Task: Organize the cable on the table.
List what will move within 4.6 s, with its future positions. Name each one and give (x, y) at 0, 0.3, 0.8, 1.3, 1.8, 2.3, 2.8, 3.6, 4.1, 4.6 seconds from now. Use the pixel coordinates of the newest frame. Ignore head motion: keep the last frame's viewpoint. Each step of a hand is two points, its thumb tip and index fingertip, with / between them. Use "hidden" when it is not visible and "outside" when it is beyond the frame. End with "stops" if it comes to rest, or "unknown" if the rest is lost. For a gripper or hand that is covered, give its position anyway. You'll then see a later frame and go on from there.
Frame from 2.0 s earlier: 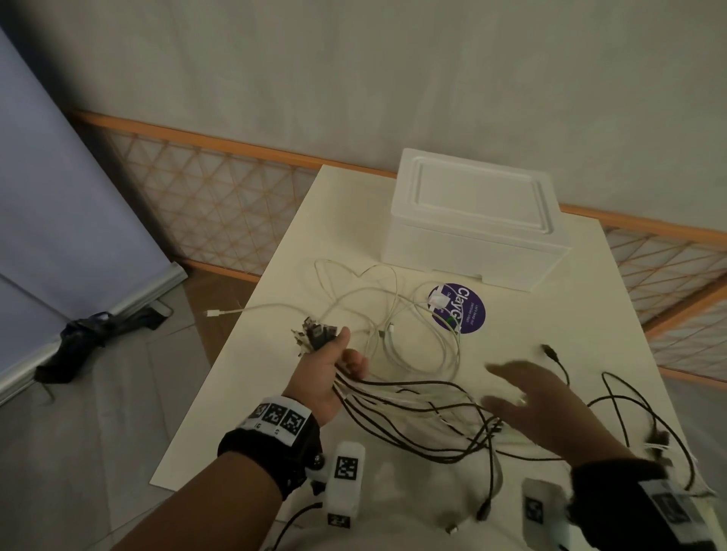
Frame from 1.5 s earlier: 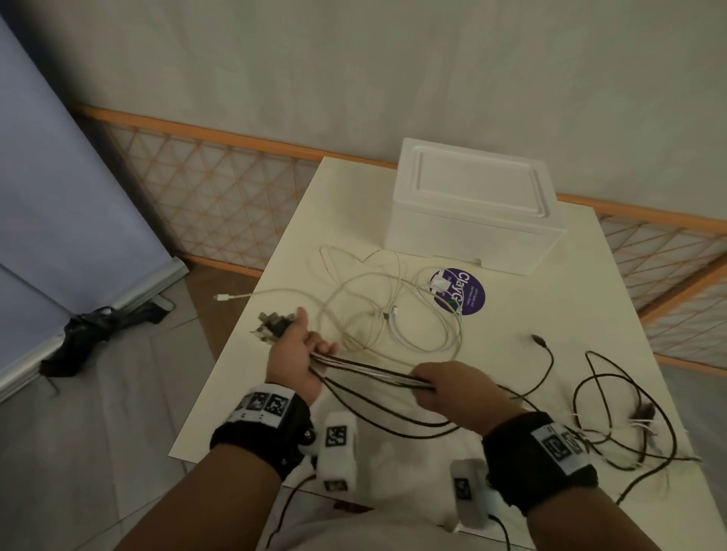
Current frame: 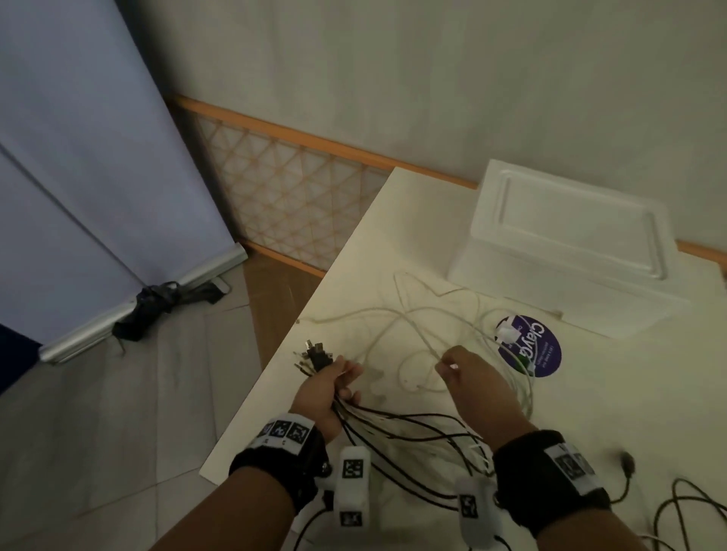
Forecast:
bundle of black and white cables: (392, 435) (411, 426) (423, 457) (434, 431) (436, 436) (421, 464) (449, 491) (468, 466) (470, 470) (468, 472)
thick white cable: (415, 327) (436, 313) (450, 433) (554, 427) (611, 466) (659, 508) outside (484, 325) (601, 441) outside
left hand: (344, 359)/(353, 370) (369, 346)/(373, 349) (387, 380)/(398, 397) (380, 330)/(392, 341) (387, 329)/(389, 357) (371, 351)/(360, 368) (461, 380)/(467, 393) (467, 371)/(467, 373) (444, 365)/(444, 375) (429, 362)/(431, 377)
right hand: (438, 364)/(442, 366) (466, 435)/(457, 428) (479, 451)/(470, 446) (527, 510)/(539, 533) (564, 503)/(571, 520) (666, 473)/(666, 470) (464, 472)/(448, 452) (577, 336)/(570, 351) (632, 364)/(615, 372) outside/(725, 371)

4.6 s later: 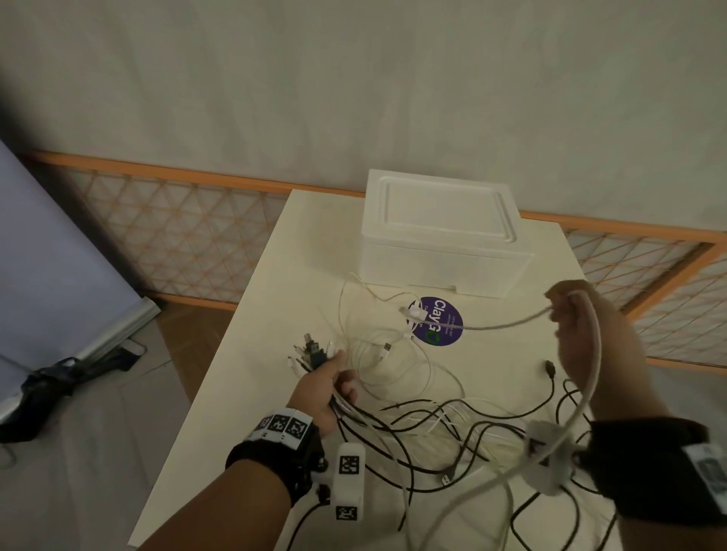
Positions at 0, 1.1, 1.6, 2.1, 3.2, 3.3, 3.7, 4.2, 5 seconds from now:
bundle of black and white cables: (398, 441) (397, 432) (409, 435) (364, 416) (398, 439) (411, 454) (424, 472) (420, 446) (428, 460)
white USB cable: (398, 366) (398, 366) (398, 366) (398, 366) (398, 366) (398, 366) (398, 366) (399, 368) (447, 395)
left hand: (346, 355)/(350, 367) (263, 373)/(267, 407) (355, 394)/(349, 408) (350, 385)/(369, 400) (393, 405)/(385, 422) (376, 406)/(375, 425) (363, 413)/(368, 440) (382, 387)/(389, 386) (378, 384)/(386, 396)
right hand: (561, 300)/(542, 293) (515, 433)/(507, 427) (436, 452)/(424, 385) (397, 446)/(372, 441) (397, 420)/(394, 418) (412, 415)/(417, 417) (419, 422)/(421, 403) (388, 394)/(392, 389) (427, 397)/(418, 396)

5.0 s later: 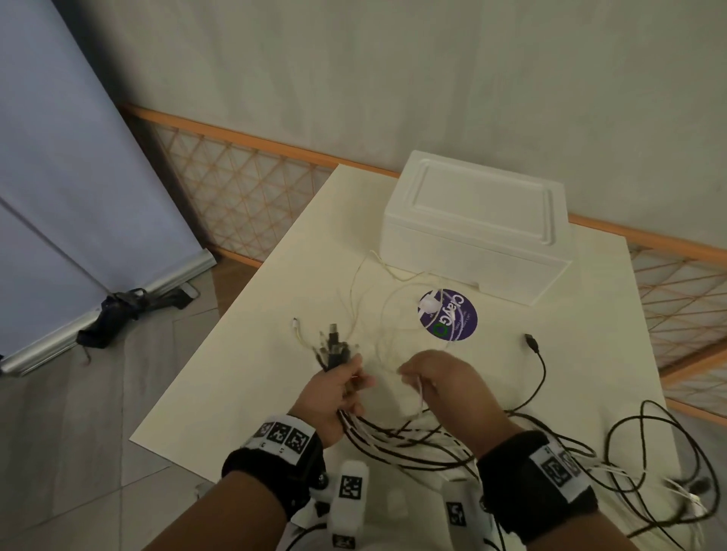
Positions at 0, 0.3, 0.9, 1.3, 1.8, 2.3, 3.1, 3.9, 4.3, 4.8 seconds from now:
bundle of black and white cables: (392, 441) (391, 437) (386, 441) (396, 425) (409, 400) (418, 401) (344, 398) (338, 397) (358, 415) (347, 412)
white USB cable: (418, 381) (378, 380) (377, 409) (381, 366) (415, 355) (500, 347) (559, 337) (508, 363) hidden hidden
left hand: (362, 358)/(365, 371) (362, 359)/(368, 362) (369, 373)/(374, 378) (361, 343)/(377, 337) (367, 322)/(375, 317) (348, 332)/(351, 331) (337, 328)/(341, 361) (329, 355)/(348, 358) (288, 359)/(276, 372) (239, 349)/(237, 373)
right hand: (403, 380)/(396, 377) (401, 380)/(374, 359) (366, 384)/(368, 386) (391, 335)/(390, 341) (432, 361)/(439, 371) (600, 332)/(598, 341) (355, 388)/(354, 345) (324, 411)/(323, 388) (429, 435)/(423, 419) (455, 432)/(473, 365)

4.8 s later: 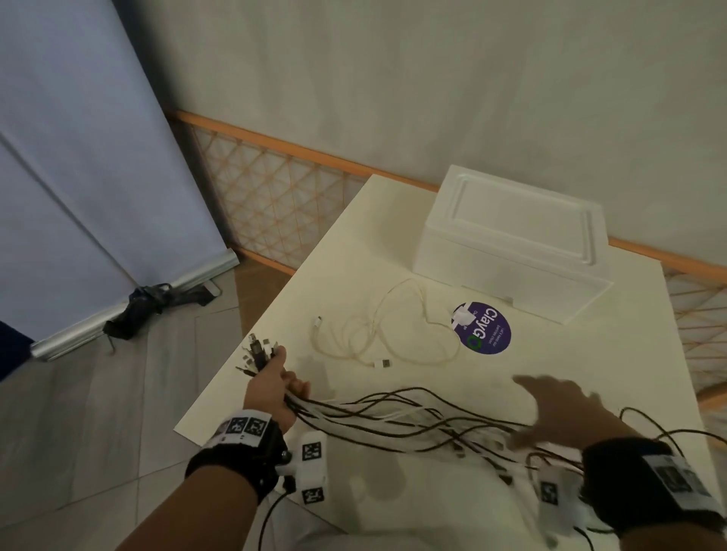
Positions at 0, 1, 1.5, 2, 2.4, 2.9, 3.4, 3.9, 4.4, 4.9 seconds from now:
bundle of black and white cables: (386, 418) (364, 387) (365, 381) (366, 373) (376, 393) (373, 372) (367, 366) (351, 340) (380, 362) (362, 366)
thin cream cable: (381, 329) (383, 294) (406, 284) (406, 331) (422, 297) (381, 330) (426, 335) hidden hidden hidden
left hand: (284, 349)/(282, 372) (351, 344)/(361, 334) (362, 326)/(356, 324) (315, 296)/(303, 301) (382, 314)/(390, 305) (336, 296)/(325, 302) (309, 279)/(310, 288) (290, 235)/(290, 270) (318, 285)/(303, 297) (377, 308)/(384, 298)
right hand: (498, 445)/(511, 380) (369, 324)/(369, 315) (370, 346)/(368, 347) (471, 337)/(481, 342) (378, 335)/(397, 309) (406, 339)/(422, 340) (576, 370)/(579, 358) (399, 373)/(399, 357) (480, 444)/(510, 381) (330, 294)/(335, 260)

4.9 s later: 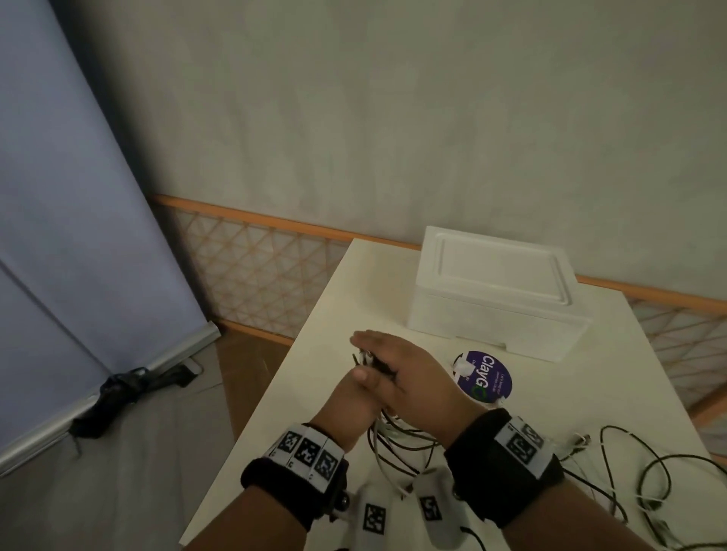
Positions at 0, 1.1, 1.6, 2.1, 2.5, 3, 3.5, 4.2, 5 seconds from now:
bundle of black and white cables: (392, 437) (387, 443) (389, 422) (395, 426) (399, 419) (402, 387) (403, 389) (402, 379) (399, 385)
left hand: (397, 376)/(399, 363) (391, 400)/(391, 413) (416, 394)/(415, 381) (410, 383)/(417, 373) (411, 366)/(390, 351) (415, 370)/(407, 337) (423, 381)/(414, 327) (419, 383)/(401, 327) (386, 357)/(390, 368)
right hand: (357, 370)/(349, 333) (359, 367)/(348, 360) (395, 321)/(376, 309) (375, 373)/(393, 308) (378, 416)/(364, 367) (387, 390)/(383, 381) (387, 393)/(391, 381) (399, 387)/(401, 374) (392, 391)/(397, 372)

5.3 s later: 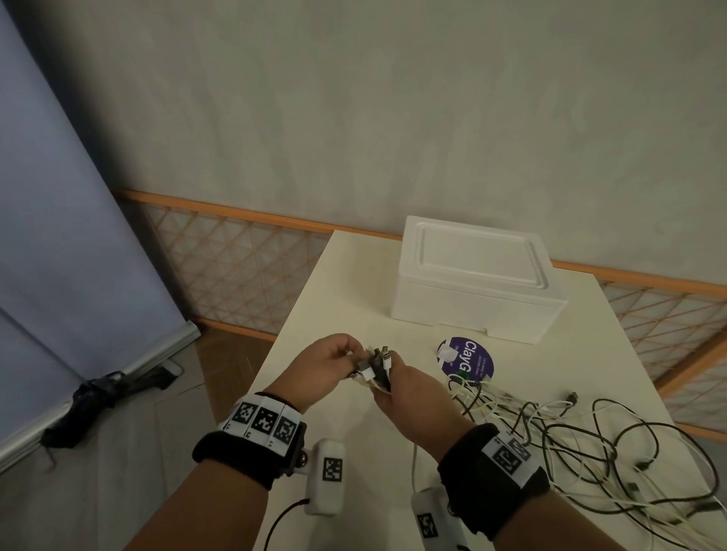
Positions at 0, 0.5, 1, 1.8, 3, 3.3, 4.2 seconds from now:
bundle of black and white cables: (379, 373) (380, 366) (380, 355) (383, 395) (418, 363) (425, 386) (456, 382)
left hand: (370, 351)/(366, 362) (363, 346)/(364, 357) (403, 427)/(401, 382) (373, 329)/(366, 360) (384, 306)/(395, 333) (407, 338)/(423, 370) (374, 309)/(388, 338)
right hand: (372, 382)/(378, 364) (370, 374)/(382, 360) (365, 364)/(371, 345) (389, 405)/(395, 382) (426, 377)/(432, 372) (433, 394)/(425, 380) (462, 436)/(463, 451)

